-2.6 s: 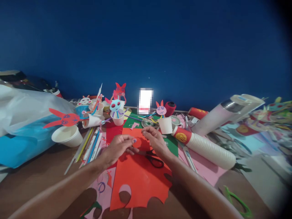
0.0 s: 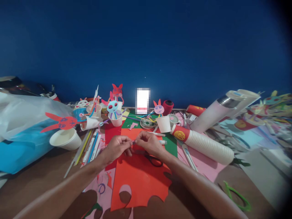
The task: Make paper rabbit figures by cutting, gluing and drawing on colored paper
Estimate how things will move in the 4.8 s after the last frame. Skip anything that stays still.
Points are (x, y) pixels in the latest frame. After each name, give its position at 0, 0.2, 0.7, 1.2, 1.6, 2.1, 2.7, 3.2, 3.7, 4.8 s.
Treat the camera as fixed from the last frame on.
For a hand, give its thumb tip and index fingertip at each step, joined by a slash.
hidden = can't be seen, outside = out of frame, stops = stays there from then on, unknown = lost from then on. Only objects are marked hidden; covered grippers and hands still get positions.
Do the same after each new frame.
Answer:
small pink paper circle: (133, 142) (130, 138) (130, 137) (133, 140) (133, 140) (133, 141) (133, 141) (130, 138) (128, 137) (133, 140)
small pink paper circle with blue drawing: hidden hidden hidden hidden hidden hidden hidden hidden (141, 135) (135, 139)
left hand: (134, 143)/(133, 146) (131, 138)/(130, 142) (130, 137)/(129, 142) (132, 140)/(133, 146) (134, 142)/(134, 145) (134, 141)/(135, 146) (133, 143)/(134, 147) (130, 138)/(129, 144) (130, 137)/(128, 142) (132, 141)/(133, 146)
right hand: (137, 140)/(138, 142) (140, 133)/(140, 138) (137, 136)/(138, 141) (136, 140)/(138, 142) (136, 139)/(139, 142) (136, 139)/(138, 143) (136, 139)/(138, 144) (143, 132)/(141, 138) (142, 133)/(141, 135) (136, 139)/(137, 141)

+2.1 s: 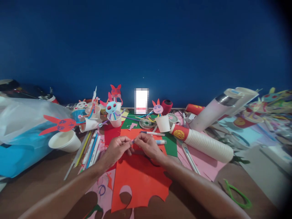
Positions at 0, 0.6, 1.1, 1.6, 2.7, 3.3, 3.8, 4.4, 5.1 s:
small pink paper circle: (132, 141) (132, 142) (129, 138) (127, 137) (132, 141) (131, 139) (131, 140) (131, 140) (128, 141)
small pink paper circle with blue drawing: hidden hidden hidden (140, 135) (134, 140) (133, 140) (134, 139) (136, 138) hidden
left hand: (133, 142)/(134, 146) (133, 143)/(134, 148) (130, 138)/(128, 144) (129, 137)/(127, 142) (131, 142)/(133, 147) (132, 141)/(132, 145) (132, 153)/(132, 157) (130, 142)/(135, 140) (128, 138)/(129, 142)
right hand: (135, 140)/(138, 143) (135, 140)/(137, 144) (142, 132)/(141, 138) (141, 134)/(140, 135) (135, 139)/(136, 142) (134, 143)/(133, 140) (138, 138)/(136, 142) (139, 136)/(137, 139) (149, 133)/(147, 135)

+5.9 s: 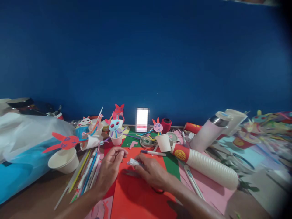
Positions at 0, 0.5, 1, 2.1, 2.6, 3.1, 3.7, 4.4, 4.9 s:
white glue stick: (135, 162) (133, 169) (127, 172) (119, 159) (113, 158) (109, 161) (111, 158) (111, 160) (111, 161)
clear glue stick cap: (130, 162) hidden hidden hidden (139, 161) stops
left hand: (124, 151)/(125, 152) (129, 157)/(130, 158) (127, 162)/(129, 164) (121, 150)/(121, 154) unknown
right hand: (137, 165)/(136, 164) (132, 175)/(130, 168) (131, 173)/(130, 171) (129, 152)/(131, 159) (114, 174)/(115, 168) (118, 169)/(116, 176) (118, 167)/(118, 175) (121, 168)/(119, 181) (118, 169)/(117, 177)

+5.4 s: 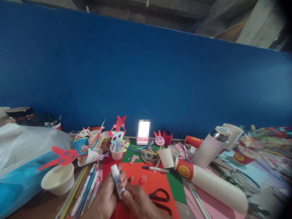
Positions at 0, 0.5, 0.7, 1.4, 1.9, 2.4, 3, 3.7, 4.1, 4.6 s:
white glue stick: (118, 181) (120, 179) (119, 179) (140, 157) (139, 168) (138, 170) (137, 172) (137, 170) stops
small pink paper circle: hidden hidden hidden (120, 162) (125, 166) (127, 169) (128, 171) (128, 170) (129, 169) (128, 167)
left hand: (124, 170)/(120, 178) (126, 169)/(122, 181) (124, 170)/(122, 178) (121, 162)/(122, 161) (124, 165)/(125, 163) (127, 170)/(130, 168) (124, 175)/(131, 171) (127, 173)/(132, 168) stops
right hand: (123, 191)/(123, 203) (121, 194)/(124, 205) (121, 192)/(123, 204) (144, 162)/(140, 166) (142, 171)/(139, 166) (139, 174)/(137, 167) (138, 177)/(136, 169) (139, 175)/(137, 168) (139, 173)/(138, 168) (140, 173)/(139, 168)

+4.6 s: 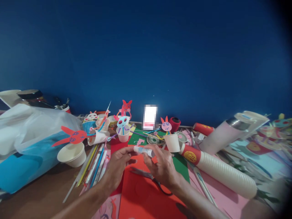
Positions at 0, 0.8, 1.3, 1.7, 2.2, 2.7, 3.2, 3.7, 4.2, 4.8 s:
left hand: (134, 154)/(138, 150) (132, 155)/(138, 156) (132, 154)/(136, 151) stops
right hand: (146, 155)/(144, 151) (145, 155)/(144, 151) (146, 155)/(144, 151) (145, 156)/(144, 152) (147, 153)/(145, 150) (145, 157)/(143, 153) (148, 152)/(146, 149) (146, 155)/(144, 152) (149, 150)/(147, 147) (146, 153)/(145, 150)

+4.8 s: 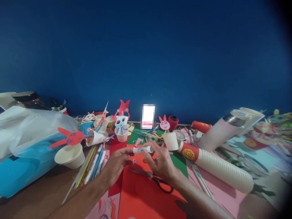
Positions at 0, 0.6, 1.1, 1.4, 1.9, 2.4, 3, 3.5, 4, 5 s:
white glue stick: (143, 150) (144, 147) (149, 137) (146, 135) (140, 151) (136, 150) (136, 149) (136, 150) stops
small pink paper circle: (134, 150) (134, 151) (134, 150) (127, 142) (143, 157) (139, 151) (138, 152) (139, 154) (139, 154) (140, 157)
left hand: (131, 157)/(136, 151) (132, 161)/(139, 153) (131, 153)/(135, 150) (124, 144)/(128, 143) (140, 162)/(145, 154) (137, 157)/(143, 149) (136, 158)/(142, 151) (137, 159)/(142, 153) (137, 159)/(142, 153) (137, 161)/(144, 155)
right hand: (144, 152)/(143, 149) (147, 146)/(145, 144) (155, 136)/(151, 136) (151, 141)/(150, 140) (143, 158)/(143, 157) (145, 156)/(136, 165) (143, 158)/(138, 165) (143, 158)/(139, 167) (143, 159)/(140, 166) (145, 156)/(139, 168)

